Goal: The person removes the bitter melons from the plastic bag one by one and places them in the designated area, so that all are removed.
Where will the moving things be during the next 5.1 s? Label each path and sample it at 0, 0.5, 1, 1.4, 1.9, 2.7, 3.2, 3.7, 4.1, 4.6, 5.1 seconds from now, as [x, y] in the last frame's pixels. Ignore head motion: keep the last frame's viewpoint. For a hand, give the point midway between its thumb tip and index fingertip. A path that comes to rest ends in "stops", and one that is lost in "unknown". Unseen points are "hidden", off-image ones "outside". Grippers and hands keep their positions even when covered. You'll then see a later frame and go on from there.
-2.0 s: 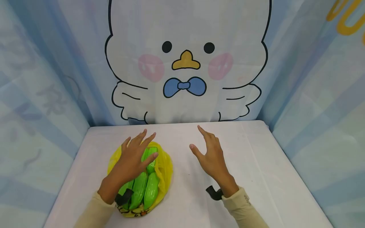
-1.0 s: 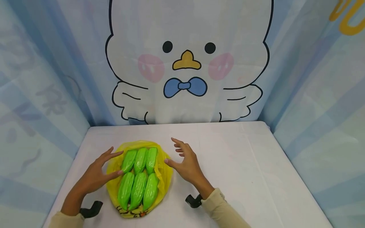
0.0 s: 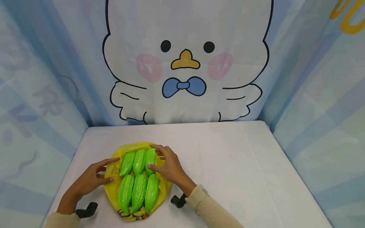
green bitter melon: [151, 161] [150, 162] [151, 161] [151, 162] [151, 161] [151, 161] [151, 158] [158, 156] [166, 153] [175, 154] [180, 157]
right hand: [150, 155] [147, 157] [149, 156] [148, 157] [149, 158] [150, 157] [151, 155] [158, 151] [167, 149] [176, 150] [180, 154]

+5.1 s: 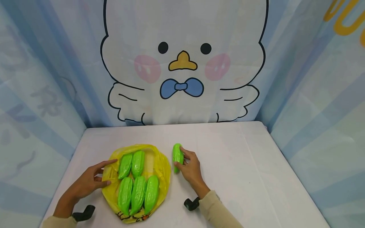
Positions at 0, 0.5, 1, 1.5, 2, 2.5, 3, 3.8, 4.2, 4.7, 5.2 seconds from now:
right hand: [178, 154] [180, 155] [181, 155] [180, 151] [164, 149] [149, 152] [140, 156] [136, 161] [135, 161] [136, 160] [137, 159]

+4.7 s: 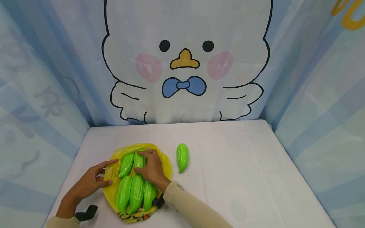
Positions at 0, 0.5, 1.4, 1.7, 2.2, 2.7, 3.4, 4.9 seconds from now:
green bitter melon: [140, 161] [142, 160] [148, 156] [152, 153] [166, 151] [182, 150] [195, 153] [199, 155]
right hand: [138, 159] [139, 158] [147, 152] [152, 151] [166, 148] [181, 147] [194, 149] [200, 149]

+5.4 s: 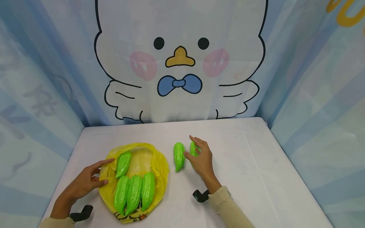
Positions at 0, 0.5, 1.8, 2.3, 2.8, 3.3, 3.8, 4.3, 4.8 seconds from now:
green bitter melon: [124, 163] [124, 163] [124, 163] [123, 164] [125, 163] [128, 163] [128, 163] [129, 161] [134, 158]
right hand: [188, 143] [170, 145] [128, 156] [124, 159] [123, 160] [125, 161] [126, 161] [127, 160] [133, 155]

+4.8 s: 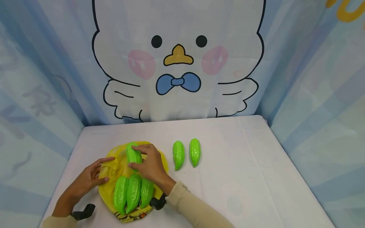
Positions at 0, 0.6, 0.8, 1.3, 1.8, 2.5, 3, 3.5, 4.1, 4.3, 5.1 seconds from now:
green bitter melon: [133, 157] [147, 153] [153, 151] [167, 146] [184, 144] [203, 144] [210, 147] [212, 150] stops
right hand: [132, 154] [147, 149] [152, 147] [167, 143] [184, 141] [204, 142] [211, 145] [212, 147] [215, 145] [213, 144] [188, 154]

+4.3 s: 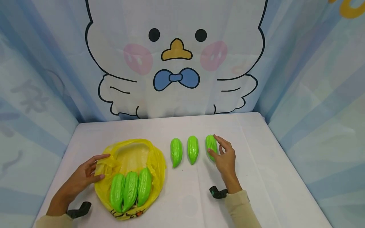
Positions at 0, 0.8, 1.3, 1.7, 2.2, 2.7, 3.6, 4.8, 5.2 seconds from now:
green bitter melon: [144, 186] [144, 186] [144, 186] [144, 186] [144, 186] [145, 186] [147, 183] [163, 166] [174, 160]
right hand: [211, 142] [186, 153] [168, 164] [155, 173] [142, 183] [141, 182] [143, 181] [162, 162] [173, 157]

